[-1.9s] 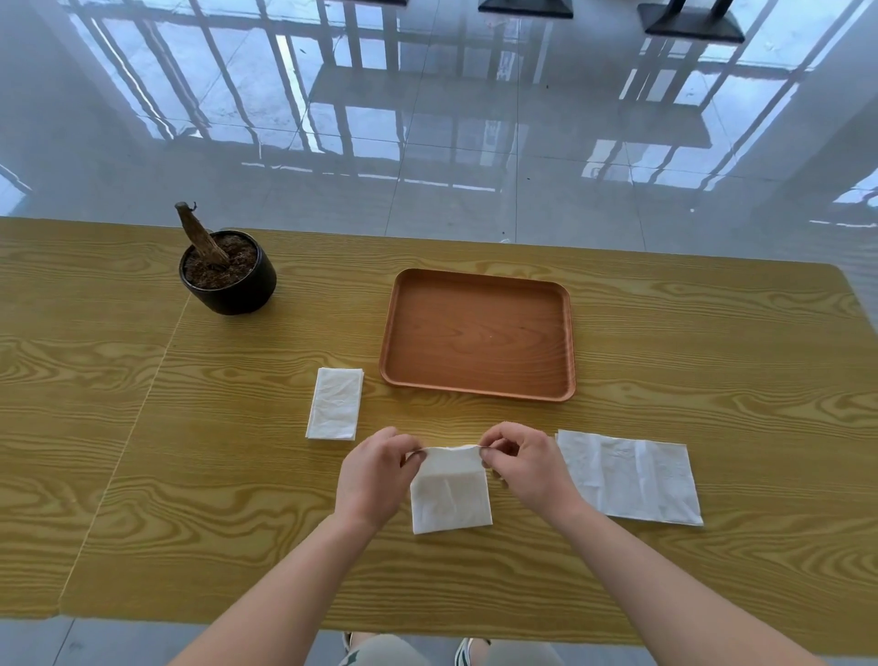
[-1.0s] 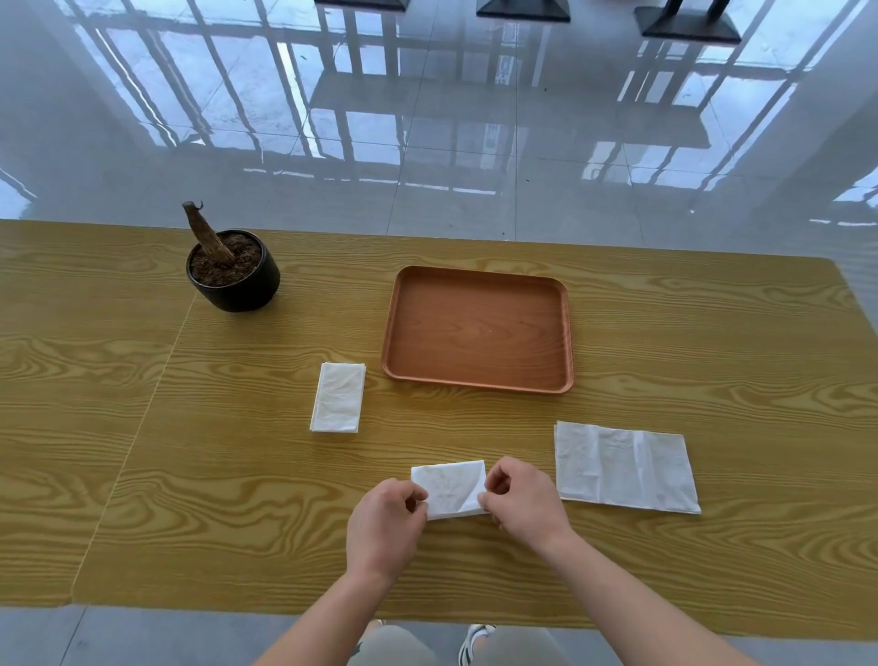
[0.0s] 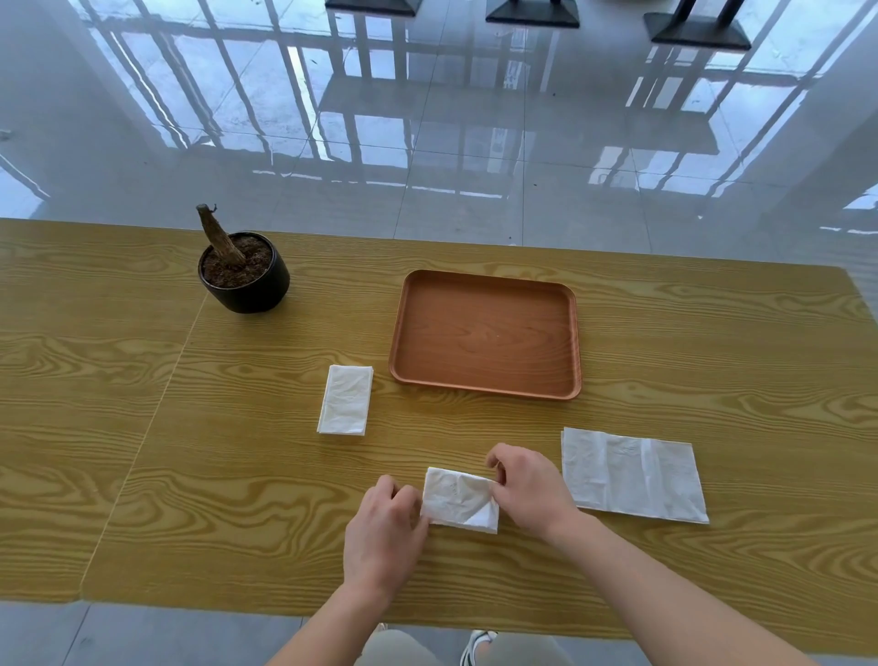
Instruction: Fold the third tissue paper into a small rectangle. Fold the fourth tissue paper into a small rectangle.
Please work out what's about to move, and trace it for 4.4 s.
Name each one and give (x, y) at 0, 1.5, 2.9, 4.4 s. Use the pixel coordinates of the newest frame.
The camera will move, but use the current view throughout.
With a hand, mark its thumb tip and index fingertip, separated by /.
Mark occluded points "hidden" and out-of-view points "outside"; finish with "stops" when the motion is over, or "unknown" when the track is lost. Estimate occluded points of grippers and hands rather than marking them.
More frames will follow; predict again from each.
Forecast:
white tissue paper: (460, 500) (358, 412) (343, 395) (347, 398)
left hand: (428, 509)/(419, 509) (345, 430)/(348, 433) (318, 410)/(314, 403) (373, 468)/(335, 417)
right hand: (497, 476)/(488, 472) (376, 429)/(382, 439) (372, 412)/(375, 413) (597, 475)/(590, 462)

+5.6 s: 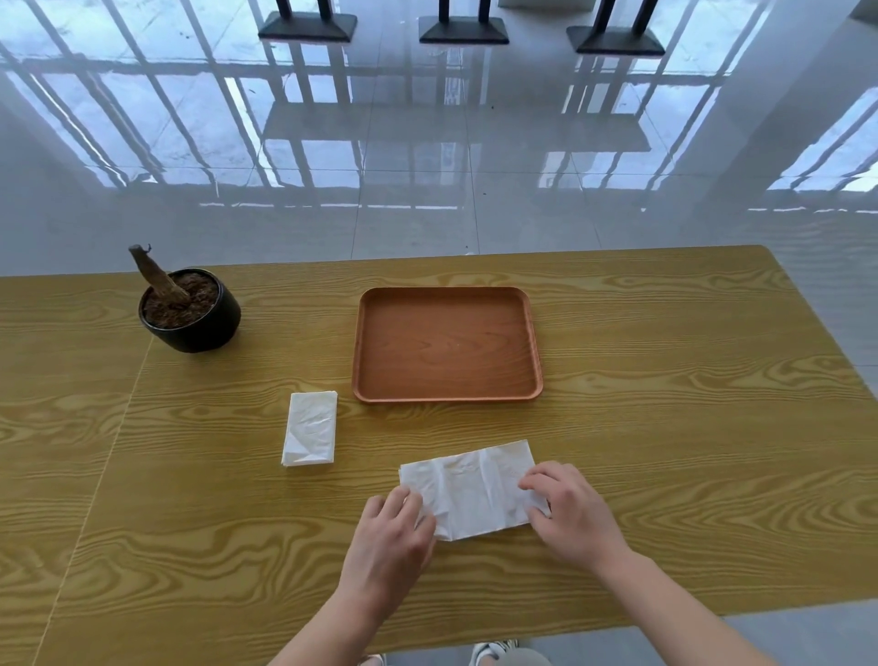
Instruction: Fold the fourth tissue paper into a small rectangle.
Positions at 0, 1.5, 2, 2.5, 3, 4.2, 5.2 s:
white tissue paper: (469, 490) (463, 484) (466, 486) (444, 482) (438, 481) (449, 477) (452, 478)
left hand: (423, 545)/(416, 543) (393, 464)/(381, 435) (434, 552)/(438, 525) (478, 547)/(460, 496) (438, 562)/(441, 520) (440, 571)/(436, 520) (430, 517)/(426, 509)
right hand: (536, 507)/(521, 487) (511, 459)/(519, 439) (531, 483)/(538, 450) (495, 484)/(491, 462) (487, 482)/(472, 472) (485, 471)/(481, 450) (487, 441)/(474, 430)

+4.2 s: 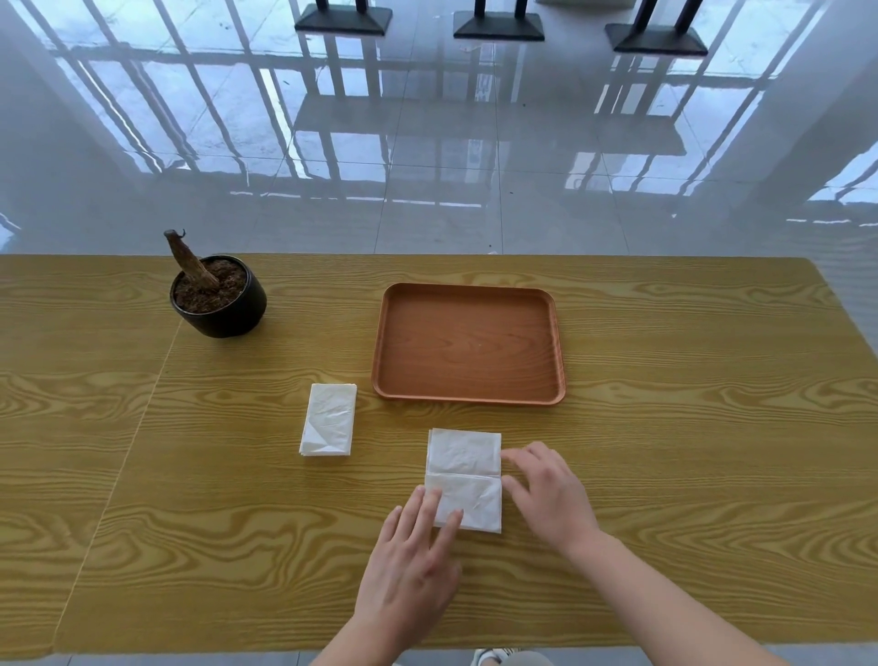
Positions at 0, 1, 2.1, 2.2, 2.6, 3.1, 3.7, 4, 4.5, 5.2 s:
white tissue paper: (464, 478) (467, 477) (464, 497) (461, 498) (461, 498) (464, 499) (459, 504) (455, 506) (455, 506) (427, 459)
left hand: (451, 572)/(449, 521) (443, 517)/(439, 509) (435, 487)/(444, 481) (428, 492)/(442, 485) (420, 519)/(435, 517) (434, 538)/(436, 518) (415, 541)/(424, 527) (410, 534)/(424, 522) (431, 519)/(429, 492) (428, 494)/(424, 499)
right hand: (502, 475)/(498, 453) (504, 445)/(492, 432) (493, 472)/(494, 469) (495, 486)/(492, 478) (495, 495)/(490, 502) (494, 489)/(494, 486) (485, 473)/(488, 478) (490, 491)/(494, 495) (484, 496)/(487, 503) (451, 474)/(456, 480)

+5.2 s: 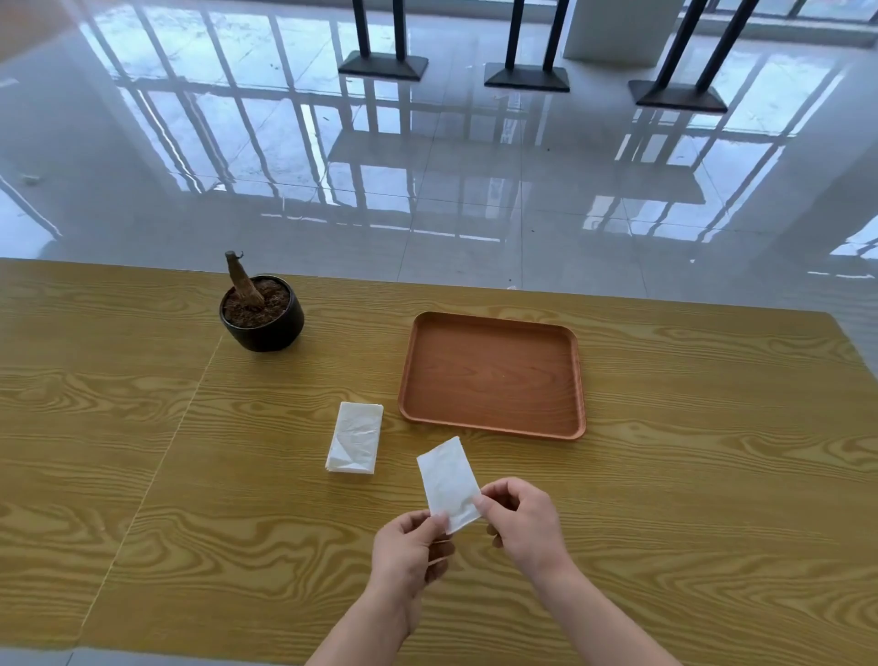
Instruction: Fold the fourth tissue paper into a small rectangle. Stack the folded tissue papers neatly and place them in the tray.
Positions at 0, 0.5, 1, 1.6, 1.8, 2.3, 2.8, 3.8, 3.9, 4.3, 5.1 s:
stack of folded white tissues: (354, 439) (354, 439) (354, 439) (354, 439) (354, 439) (352, 439) (346, 450) (346, 460) (346, 461) (351, 445) (431, 394)
white tissue paper: (450, 483) (373, 450) (354, 431) (353, 432) (352, 433) (349, 436) (343, 448) (344, 458) (343, 459) (348, 444) (430, 391)
left hand: (449, 518)/(445, 523) (357, 469)/(361, 478) (339, 440)/(340, 443) (336, 445)/(335, 448) (328, 449)/(317, 447) (347, 470)/(336, 475) (339, 468)/(332, 468) (333, 470)/(324, 468) (334, 472)/(324, 469) (350, 452)/(331, 450) (410, 391)/(411, 392)
right hand: (473, 500)/(478, 505) (390, 474)/(397, 484) (370, 450)/(375, 458) (368, 454)/(373, 457) (374, 448)/(381, 454) (362, 408)/(365, 401) (364, 423)/(376, 417) (366, 454)/(376, 450) (364, 455)/(375, 450) (365, 449)/(382, 442) (457, 403)/(462, 394)

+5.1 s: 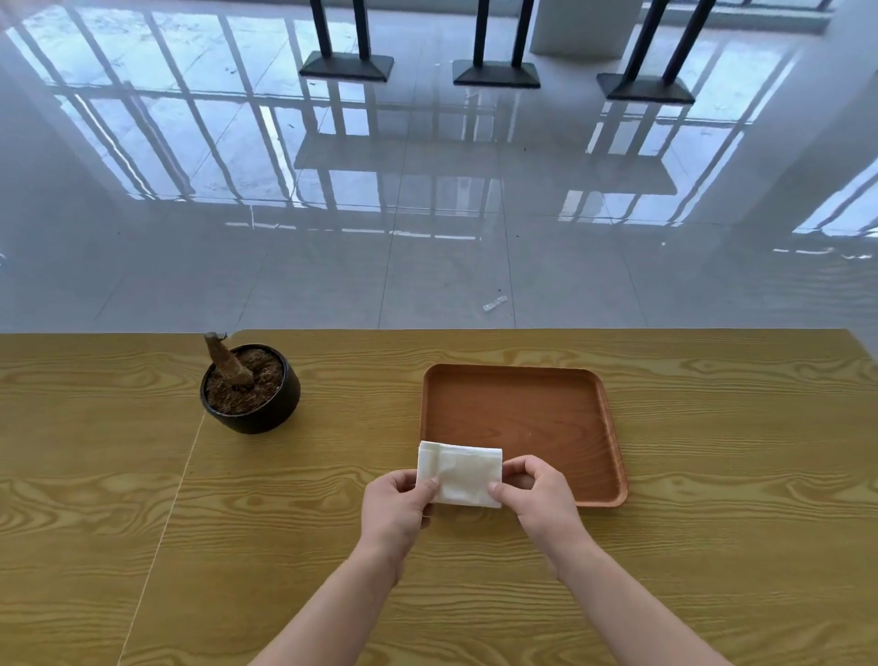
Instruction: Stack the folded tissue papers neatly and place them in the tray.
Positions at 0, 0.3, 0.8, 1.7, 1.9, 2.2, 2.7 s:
stack of folded white tissues: (460, 475) (463, 433) (462, 402) (464, 387) stops
white tissue paper: (460, 475) (463, 433) (462, 402) (464, 387) stops
left hand: (436, 478)/(438, 479) (436, 438)/(442, 438) (441, 403)/(436, 400) (450, 409)/(439, 385) (447, 408)/(439, 391) (440, 401)/(437, 392) (436, 400)/(434, 385)
right hand: (491, 486)/(495, 474) (492, 442)/(497, 433) (487, 408)/(491, 403) (482, 406)/(494, 389) (485, 417)/(491, 393) (488, 407)/(493, 395) (488, 405)/(496, 398)

